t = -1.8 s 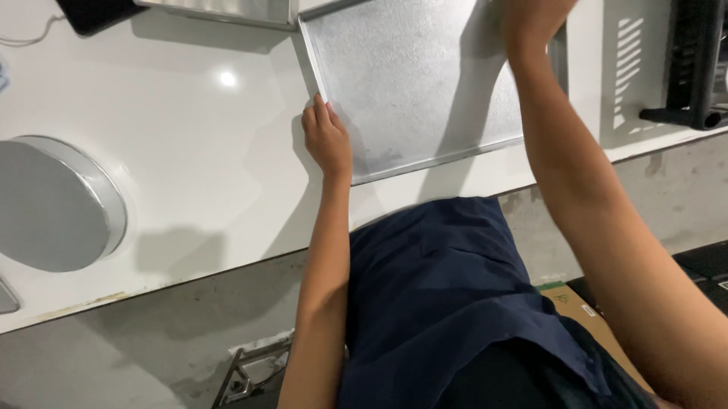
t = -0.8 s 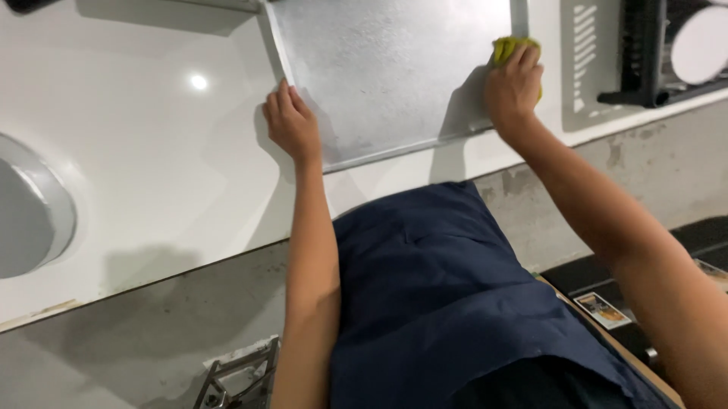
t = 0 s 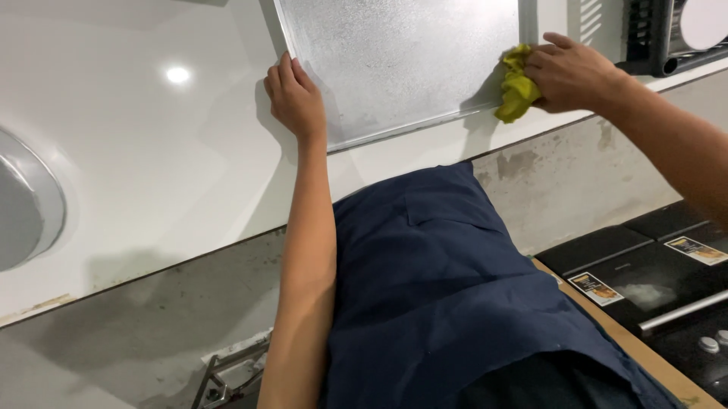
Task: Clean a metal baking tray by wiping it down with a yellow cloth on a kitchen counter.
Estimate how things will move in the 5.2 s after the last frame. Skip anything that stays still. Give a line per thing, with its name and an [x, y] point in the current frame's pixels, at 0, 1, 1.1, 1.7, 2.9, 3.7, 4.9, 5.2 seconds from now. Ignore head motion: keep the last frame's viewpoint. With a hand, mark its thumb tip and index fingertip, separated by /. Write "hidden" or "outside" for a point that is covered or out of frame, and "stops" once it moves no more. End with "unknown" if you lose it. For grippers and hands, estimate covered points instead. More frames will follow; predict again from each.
yellow cloth: [516, 84] [460, 99] [491, 97] [499, 90] [478, 82] [336, 105] outside outside
right hand: [532, 105]/[528, 70] [476, 126]/[489, 100] [512, 109]/[525, 98] [536, 91]/[543, 88] [504, 117]/[508, 105] [355, 136]/[361, 122] outside outside

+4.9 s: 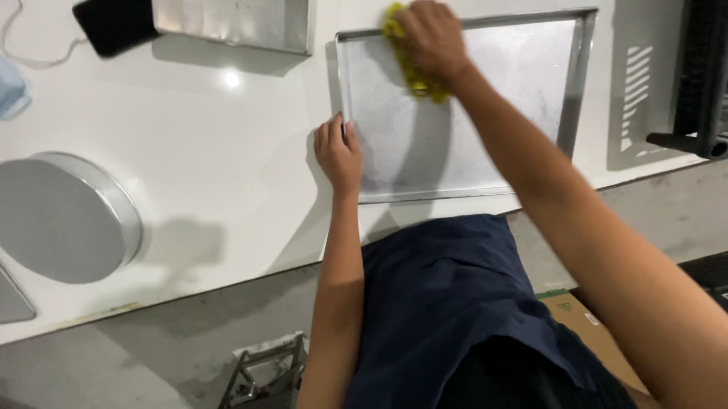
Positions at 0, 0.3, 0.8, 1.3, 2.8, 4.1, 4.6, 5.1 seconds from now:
rectangular metal baking tray: [461, 108] [460, 105] [464, 108] [462, 104] [471, 97] [445, 81] [444, 98] [445, 115]
yellow cloth: [409, 55] [558, 49] [577, 55] hidden [554, 156] [354, 139] [331, 113] [478, 13]
left hand: [352, 124]/[344, 116] [350, 117]/[342, 111] [350, 117]/[343, 110] [348, 112]/[339, 106] [341, 150]/[331, 141] [318, 183]/[317, 176] [341, 183]/[330, 173] [357, 203]/[336, 189]
right hand: [401, 37]/[405, 16] [545, 8]/[554, 8] [597, 69]/[611, 63] unknown

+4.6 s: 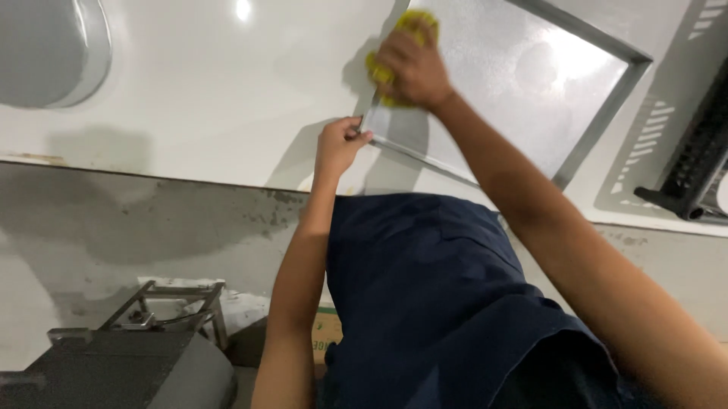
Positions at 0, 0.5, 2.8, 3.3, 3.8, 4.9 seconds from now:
rectangular metal baking tray: [500, 97] [503, 106] hidden hidden hidden [181, 26]
yellow cloth: [400, 57] [580, 19] [517, 153] [390, 82] [636, 135] [480, 29]
left hand: [371, 136]/[362, 123] [386, 156]/[373, 132] unknown
right hand: [379, 79]/[378, 60] [634, 16]/outside [483, 176]/[503, 145] [392, 115]/[404, 81] [582, 123]/[617, 115] [449, 91]/[466, 57]

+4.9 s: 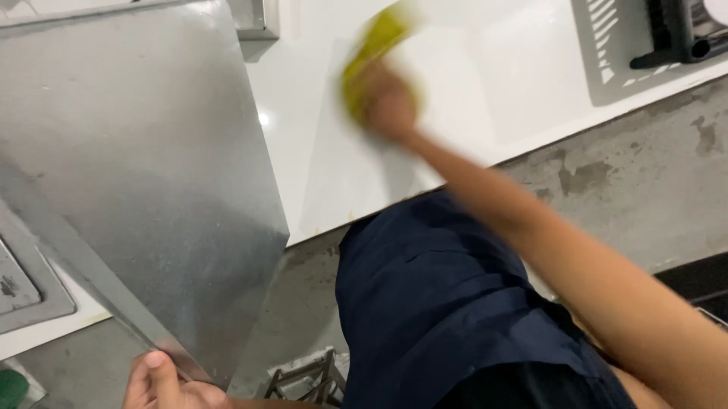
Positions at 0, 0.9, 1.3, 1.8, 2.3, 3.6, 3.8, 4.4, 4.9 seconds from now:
rectangular metal baking tray: [136, 170] [311, 115] [378, 116] [353, 116] [322, 122] [321, 128] [320, 129] [329, 128] [323, 129]
yellow cloth: [373, 66] [536, 34] [525, 18] [498, 82] [491, 59] [508, 68] [449, 132] [339, 136] [413, 64]
left hand: [197, 379]/[176, 365] [225, 201]/[233, 185] [240, 154]/[258, 147] [187, 191]/[178, 91] [195, 128]/[207, 85] [226, 142]/[225, 103] [233, 139]/[231, 104] [218, 143]/[236, 103] [224, 144]/[239, 109]
right hand: [381, 117]/[377, 88] [545, 23]/[551, 3] outside [503, 35]/[477, 45] [564, 48]/[505, 24] [540, 44]/[531, 40] [474, 104]/[460, 93] [356, 206]/[340, 171] [396, 77]/[410, 93]

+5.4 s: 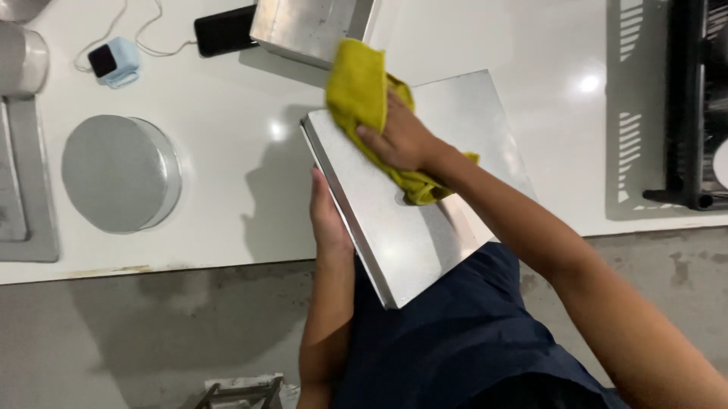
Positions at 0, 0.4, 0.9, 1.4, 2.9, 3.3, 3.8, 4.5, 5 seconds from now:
rectangular metal baking tray: [415, 180] [428, 167] [410, 174] [407, 178] [431, 146] [425, 158] [421, 150] [412, 154] [384, 137]
yellow cloth: [373, 114] [374, 118] [472, 95] [491, 103] [392, 231] [531, 167] [473, 190] [537, 166] [458, 208]
left hand: [316, 171]/[335, 149] [333, 165]/[334, 141] [331, 175]/[331, 155] [341, 214]/[357, 201] [357, 197]/[381, 180] [354, 189]/[382, 174] [349, 180]/[374, 167] [346, 168]/[349, 127] [366, 151]/[387, 100]
right hand: [368, 146]/[356, 128] [350, 124]/[344, 107] [444, 80]/[442, 70] [467, 96]/[470, 81] [395, 278]/[382, 253] [515, 181]/[518, 169] [484, 217]/[478, 206] [562, 138]/[549, 129] [459, 250]/[456, 234]

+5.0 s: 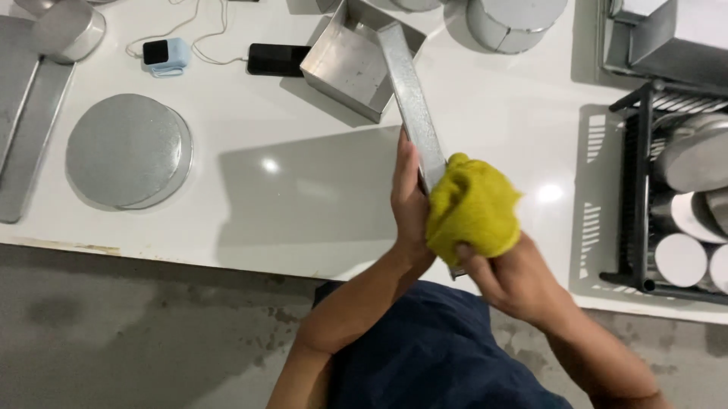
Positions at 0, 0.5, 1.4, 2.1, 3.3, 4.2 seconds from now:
rectangular metal baking tray: [423, 142] [456, 156] [442, 144] [456, 172] [490, 144] [471, 137]
yellow cloth: [472, 210] [467, 71] [421, 186] [478, 69] [569, 132] [436, 218]
left hand: [410, 146]/[429, 116] [390, 155]/[458, 133] [365, 143]/[439, 129] [408, 146]/[455, 136] [456, 224]/[441, 203] [435, 237]/[435, 206]
right hand: [468, 244]/[464, 233] [457, 75]/[464, 83] [412, 228]/[411, 215] [473, 66]/[478, 71] [608, 139]/[610, 130] [425, 226]/[433, 217]

